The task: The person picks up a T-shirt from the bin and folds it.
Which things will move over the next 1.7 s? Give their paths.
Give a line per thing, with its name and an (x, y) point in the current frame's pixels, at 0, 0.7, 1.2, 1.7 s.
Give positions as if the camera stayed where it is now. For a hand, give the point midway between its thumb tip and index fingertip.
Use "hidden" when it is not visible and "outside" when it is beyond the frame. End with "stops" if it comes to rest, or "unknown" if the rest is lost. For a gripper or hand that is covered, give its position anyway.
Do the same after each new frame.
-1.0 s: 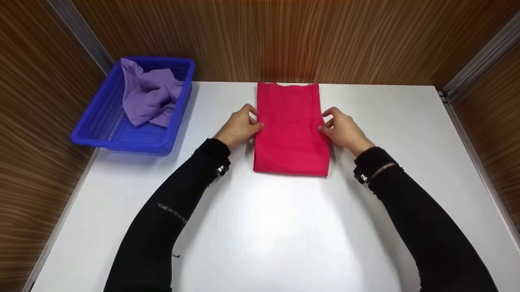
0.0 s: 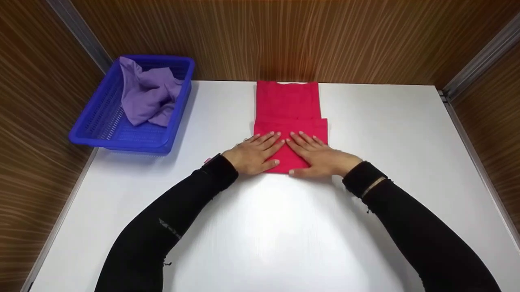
red T-shirt: (289, 127) (289, 126) (291, 120) (295, 146)
left hand: (286, 150) (279, 156) (274, 140) (272, 125)
right hand: (293, 156) (312, 159) (326, 142) (332, 128)

